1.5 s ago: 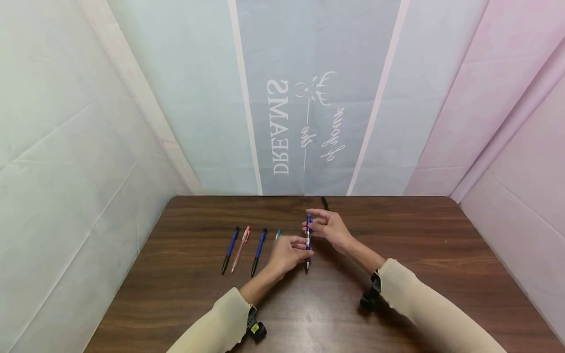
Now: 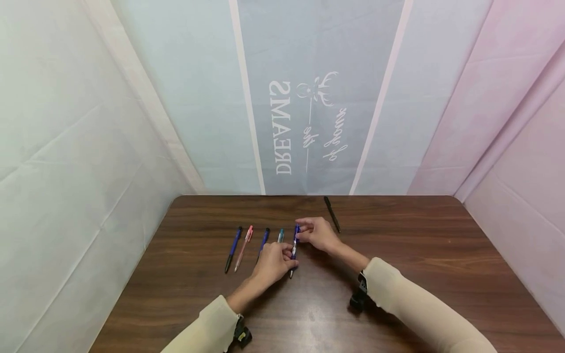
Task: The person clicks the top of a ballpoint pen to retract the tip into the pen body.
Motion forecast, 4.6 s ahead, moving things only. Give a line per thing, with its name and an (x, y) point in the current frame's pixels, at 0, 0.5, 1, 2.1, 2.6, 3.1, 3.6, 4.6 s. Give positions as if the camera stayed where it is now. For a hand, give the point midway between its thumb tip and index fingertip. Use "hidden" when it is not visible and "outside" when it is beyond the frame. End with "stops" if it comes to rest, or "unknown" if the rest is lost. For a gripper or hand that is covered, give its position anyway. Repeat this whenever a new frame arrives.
blue and white patterned pen: (294, 251) (292, 252) (290, 253) (291, 255) (291, 236) stops
left hand: (300, 260) (299, 264) (297, 267) (299, 254) (307, 241) (316, 229) (325, 222) (338, 221)
right hand: (300, 231) (298, 233) (296, 235) (302, 230) (313, 219) (325, 210) (332, 203) (332, 198)

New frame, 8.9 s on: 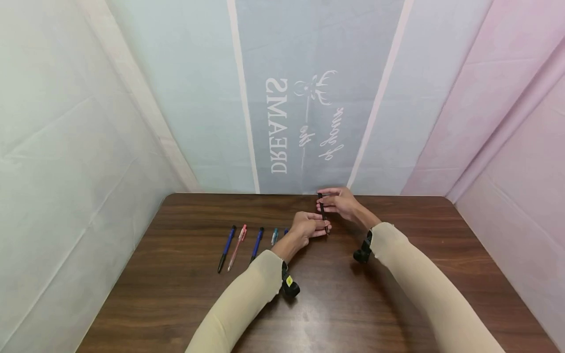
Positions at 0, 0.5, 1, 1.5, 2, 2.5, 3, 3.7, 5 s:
black pen: (323, 214) (324, 216) (323, 215) (321, 217) (319, 222) (317, 225) (314, 230) (309, 238) (304, 250)
left hand: (332, 222) (333, 222) (332, 222) (330, 224) (328, 230) (325, 235) (323, 240) (317, 247) (311, 265)
right hand: (323, 196) (325, 197) (325, 196) (323, 198) (321, 203) (318, 207) (316, 210) (312, 216) (308, 231)

